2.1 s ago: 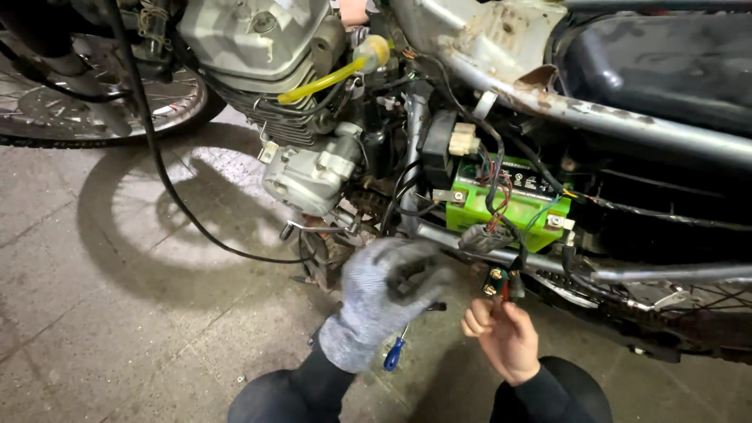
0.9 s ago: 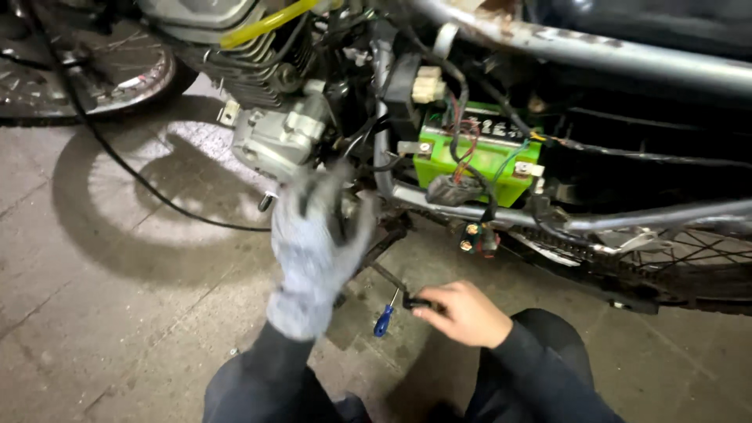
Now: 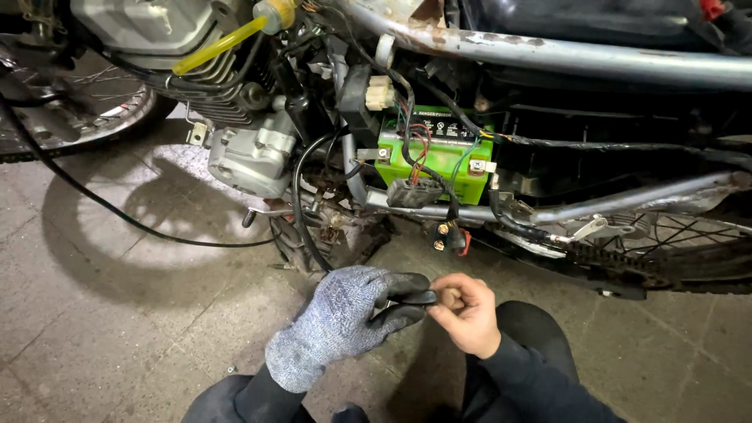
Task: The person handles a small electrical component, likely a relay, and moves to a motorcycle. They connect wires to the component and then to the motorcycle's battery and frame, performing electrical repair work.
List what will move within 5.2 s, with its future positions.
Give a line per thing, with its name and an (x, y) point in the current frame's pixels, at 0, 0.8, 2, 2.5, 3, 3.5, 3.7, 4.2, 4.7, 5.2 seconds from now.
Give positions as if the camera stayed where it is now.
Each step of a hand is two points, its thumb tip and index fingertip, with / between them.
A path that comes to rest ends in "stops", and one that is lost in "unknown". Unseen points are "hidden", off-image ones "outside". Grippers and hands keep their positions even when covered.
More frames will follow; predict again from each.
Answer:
starter relay with red and green connector: (451, 239) (451, 239) (451, 239) (451, 239) (450, 238) (457, 246) (457, 259) (467, 260) stops
thick black cable with ring terminal: (305, 237) (300, 235) (306, 230) (302, 239) (299, 231) (290, 225) (294, 225) (300, 217) stops
left hand: (413, 321)/(418, 285) (403, 325)/(426, 285) (412, 316)/(405, 282) (402, 322)/(402, 286) (404, 304)/(406, 273) (407, 286)/(401, 256) (411, 284)/(400, 254) (434, 278)/(423, 249) (432, 280)/(427, 245) (431, 282)/(421, 244)
right hand: (429, 308)/(432, 291) (430, 306)/(422, 293) (424, 305)/(430, 307) (423, 290)/(436, 299) (435, 268)/(448, 240) (443, 257)/(449, 245) (446, 276)/(448, 256) (449, 273)/(462, 255) (451, 273)/(467, 258) (447, 282)/(463, 260)

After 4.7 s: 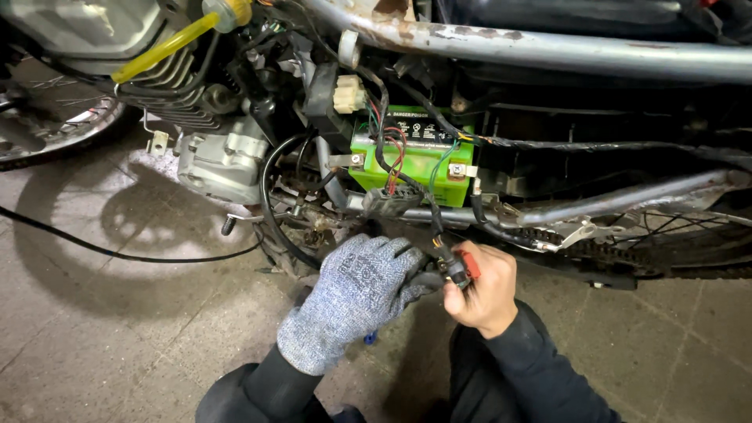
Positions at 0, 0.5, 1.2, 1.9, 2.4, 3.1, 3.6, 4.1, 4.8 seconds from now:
starter relay with red and green connector: (457, 269) (454, 272) (447, 274) (438, 283) (430, 284) (432, 292) (431, 285) (431, 289) (435, 298)
thick black cable with ring terminal: (276, 229) (282, 229) (278, 235) (280, 242) (283, 246) (286, 248) (284, 239) (275, 244) (279, 244)
left hand: (420, 288)/(414, 252) (419, 290)/(408, 250) (423, 294)/(414, 259) (421, 292)/(412, 260) (418, 292)/(410, 259) (425, 293)/(413, 260) (416, 292)/(403, 250) (412, 298)/(406, 259) (415, 319)/(414, 271)
right hand: (439, 279)/(456, 262) (436, 289)/(452, 264) (435, 294)/(444, 258) (437, 299)/(425, 288) (412, 363)/(413, 358) (389, 356)/(391, 355) (363, 321)/(353, 311) (451, 258)/(416, 262) (458, 272)/(432, 286)

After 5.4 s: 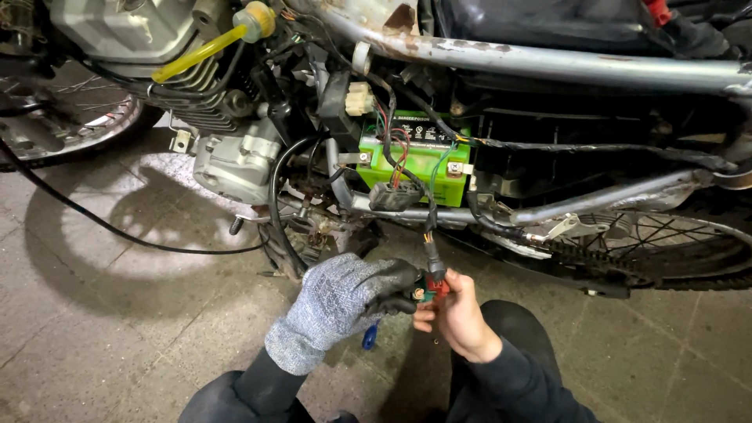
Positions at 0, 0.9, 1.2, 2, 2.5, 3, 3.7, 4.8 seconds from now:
starter relay with red and green connector: (430, 289) (427, 299) (426, 302) (432, 305) (436, 310) (441, 312) (438, 312) (433, 317)
left hand: (387, 311)/(397, 270) (391, 329)/(394, 276) (394, 333)/(404, 274) (419, 343)/(422, 276) (424, 345)/(426, 279) (417, 340)/(425, 282) (419, 341)/(426, 279) (423, 342)/(424, 302)
right hand: (451, 269)/(425, 288) (452, 283)/(427, 293) (451, 284)/(412, 278) (435, 276)/(430, 260) (443, 283)/(436, 267) (451, 284)/(429, 274) (442, 281)/(421, 268) (432, 283)/(418, 278)

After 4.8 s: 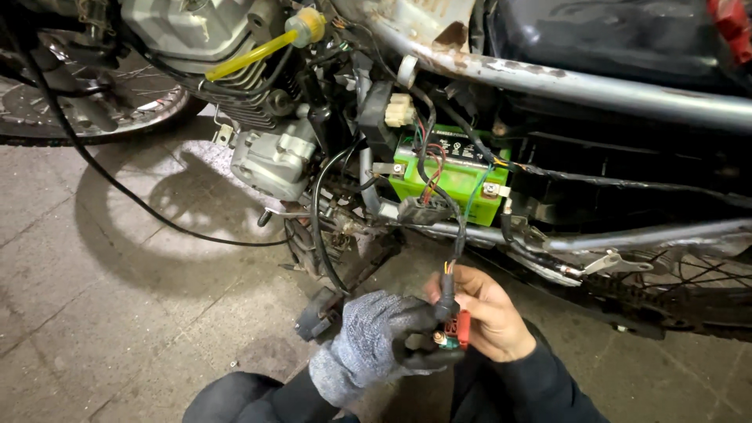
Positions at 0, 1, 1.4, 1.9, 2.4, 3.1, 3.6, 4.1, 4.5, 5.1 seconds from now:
starter relay with red and green connector: (452, 331) (449, 329) (448, 329) (445, 330) (448, 332) (448, 333) (448, 330) (446, 324) (444, 319) (457, 313)
thick black cable with ring terminal: (317, 241) (311, 250) (306, 258) (301, 259) (303, 256) (307, 253) (305, 251) (299, 254) (298, 255) (305, 252)
left hand: (440, 355)/(445, 315) (442, 374)/(443, 313) (430, 374)/(434, 306) (426, 377)/(430, 311) (430, 379)/(435, 314) (430, 377)/(435, 313) (426, 373)/(430, 310) (428, 362)/(434, 305) (419, 358)/(433, 301) (424, 353)/(428, 297)
right hand: (455, 297)/(441, 290) (461, 306)/(462, 304) (454, 296)/(446, 287) (447, 301)/(441, 299) (450, 301)/(444, 293) (455, 311)/(447, 312) (465, 304)/(445, 302) (466, 326)/(437, 283) (449, 337)/(433, 293) (453, 325)/(446, 288)

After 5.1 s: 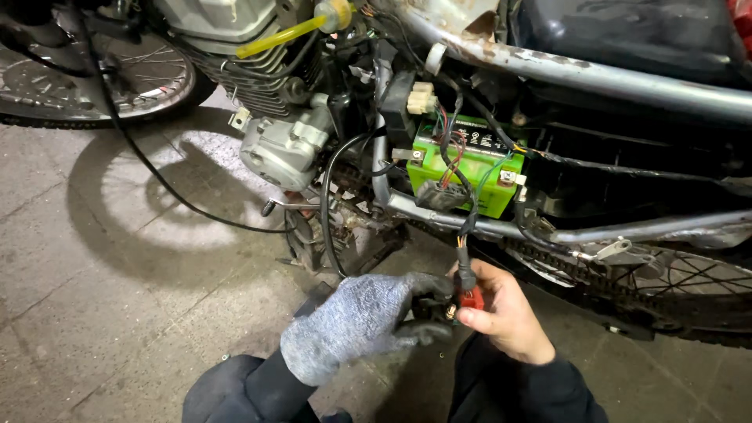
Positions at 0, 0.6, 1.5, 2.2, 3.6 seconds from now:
thick black cable with ring terminal: (325, 233) (329, 232) (330, 231) (329, 230) (343, 211)
left hand: (434, 339)/(439, 285) (428, 323)/(433, 298) (426, 317)/(435, 292) (437, 316)/(442, 286) (500, 313)/(505, 273)
right hand: (460, 315)/(452, 280) (459, 310)/(443, 275) (454, 313)/(438, 283) (455, 299)/(445, 281) (453, 290)/(450, 259)

